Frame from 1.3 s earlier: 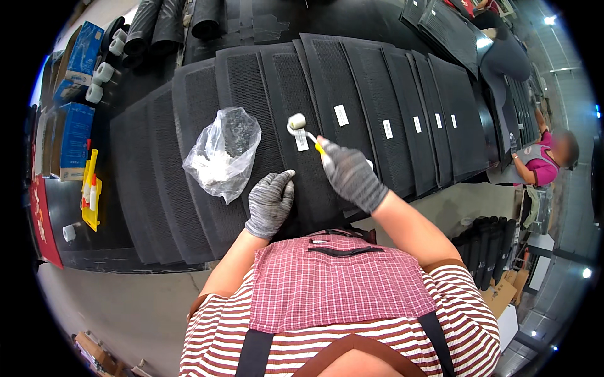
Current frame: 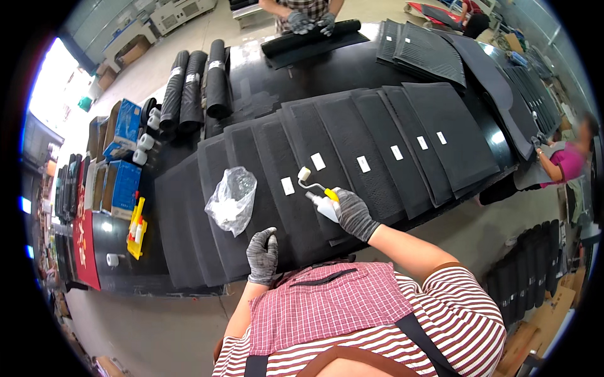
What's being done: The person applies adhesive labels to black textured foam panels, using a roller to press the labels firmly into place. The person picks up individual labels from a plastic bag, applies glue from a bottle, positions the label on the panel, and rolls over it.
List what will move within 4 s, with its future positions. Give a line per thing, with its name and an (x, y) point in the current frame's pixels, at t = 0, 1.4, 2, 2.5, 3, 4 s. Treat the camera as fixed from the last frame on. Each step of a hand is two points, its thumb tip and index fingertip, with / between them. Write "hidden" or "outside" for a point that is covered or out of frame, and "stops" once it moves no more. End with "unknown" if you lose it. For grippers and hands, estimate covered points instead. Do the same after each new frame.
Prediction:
white glue squeeze bottle: (327, 207) (278, 199) (263, 189) (260, 194) (261, 197) (264, 186)
left hand: (271, 236)/(272, 229) (237, 238)/(236, 223) (255, 239)/(255, 223) (255, 239)/(255, 223) unknown
right hand: (333, 201)/(337, 189) (286, 199)/(292, 192) (268, 194)/(274, 183) (265, 199)/(270, 185) (265, 202)/(268, 190) (266, 192)/(272, 179)

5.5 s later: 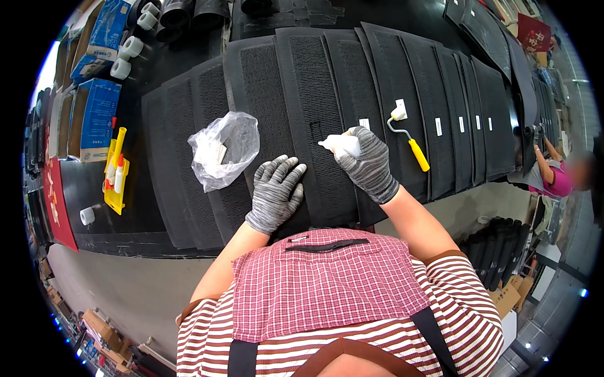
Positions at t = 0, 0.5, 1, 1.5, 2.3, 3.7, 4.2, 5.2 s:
white glue squeeze bottle: (343, 145) (340, 127) (349, 132) (371, 172) stops
clear plastic bag of labels: (225, 151) (225, 151) (225, 151) (228, 144) (229, 155) (225, 157) (219, 163) (219, 163)
small white label: hidden hidden hidden hidden hidden (234, 143) (274, 165) (319, 138)
right hand: (336, 147)/(344, 131) (333, 133)/(343, 117) (347, 134)/(356, 122) (377, 167)/(385, 155) (227, 155)/(233, 147) (236, 137)/(240, 138) (288, 169)/(285, 151) (325, 131)/(325, 129)

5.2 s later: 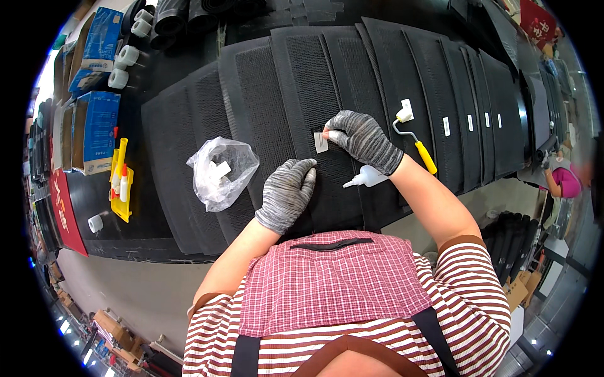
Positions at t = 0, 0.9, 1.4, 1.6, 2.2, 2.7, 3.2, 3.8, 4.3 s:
small roller with yellow handle: (416, 139) (413, 141) (411, 141) (354, 170) (345, 169) (333, 131) (382, 129) stops
white glue squeeze bottle: (369, 176) (369, 176) (369, 176) (369, 176) (369, 176) (369, 176) (369, 176) (373, 176) (314, 160)
left hand: (311, 172)/(313, 162) (317, 168)/(320, 150) (291, 184)/(295, 170) (292, 181)/(297, 169) (295, 179)/(298, 168) (293, 177)/(297, 166) (291, 177)/(295, 166) (255, 187)/(253, 169) (267, 193)/(266, 176)
right hand: (327, 135)/(327, 132) (393, 124)/(400, 113) (413, 165)/(419, 151) (367, 192)/(367, 170) (354, 185)/(352, 165) (343, 153)/(341, 133) (388, 149)/(394, 132) (379, 185)/(386, 163) (331, 150)/(334, 135)

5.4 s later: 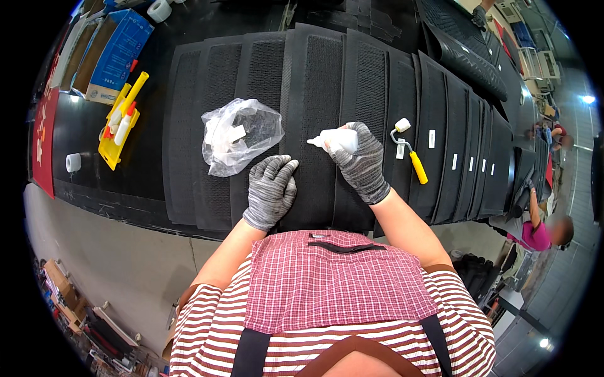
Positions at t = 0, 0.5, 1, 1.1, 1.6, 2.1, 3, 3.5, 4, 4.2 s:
white glue squeeze bottle: (338, 140) (336, 125) (337, 133) (337, 128) (338, 127) (342, 140) (341, 148) (335, 143) (333, 139) (345, 138)
right hand: (327, 144)/(340, 131) (326, 126)/(339, 114) (329, 134)/(343, 121) (328, 130)/(341, 118) (330, 128)/(342, 116) (333, 141)/(346, 128) (331, 150)/(343, 135) (325, 144)/(338, 129) (323, 141)/(336, 125) (341, 137)/(350, 126)

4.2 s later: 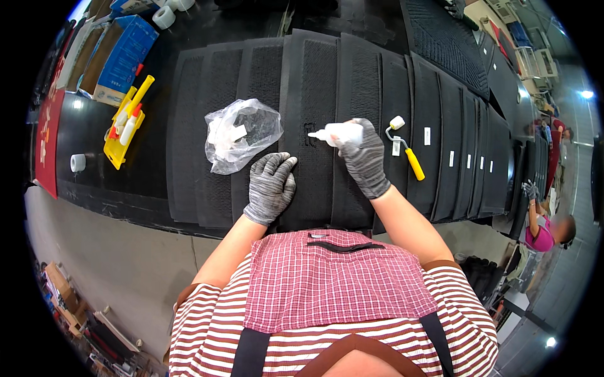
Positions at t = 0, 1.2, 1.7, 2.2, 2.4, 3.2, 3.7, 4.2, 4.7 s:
white glue squeeze bottle: (341, 134) hidden (361, 187) stops
small white label: hidden hidden (253, 133) (296, 144) (316, 147) (310, 138) stops
left hand: (288, 177)/(293, 159) (232, 161)/(221, 144) (232, 154)/(224, 139) (286, 144)/(289, 140) (304, 161)/(304, 158) (303, 169)/(305, 155) (305, 170)/(305, 155) (301, 169)/(303, 155) (285, 178)/(287, 165)
right hand: (337, 134)/(346, 124) (255, 133)/(255, 127) (266, 128)/(269, 133) (310, 142)/(307, 140) (326, 146)/(326, 144) (316, 133)/(317, 129) (313, 130)/(315, 125) (373, 115)/(375, 109) (408, 165)/(414, 155)

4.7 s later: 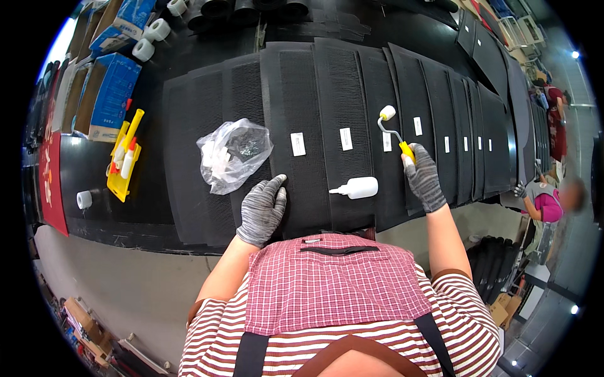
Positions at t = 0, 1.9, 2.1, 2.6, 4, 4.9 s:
small roller with yellow handle: (400, 139) (333, 194) (371, 135) (369, 141) stops
white glue squeeze bottle: (358, 188) (358, 188) (358, 188) (362, 191) (251, 149) (246, 156)
clear plastic bag of labels: (233, 155) (233, 155) (233, 155) (197, 140) (201, 150) (201, 150)
left hand: (282, 190)/(282, 177) (251, 219)/(250, 208) (234, 188)/(218, 174) (194, 167)/(186, 159) (243, 190)/(242, 174) (243, 190)/(242, 175)
right hand: (402, 158)/(407, 147) (343, 200)/(341, 177) (376, 148)/(380, 132) (365, 196)/(372, 177) (262, 152)/(269, 138) (259, 159)/(267, 146)

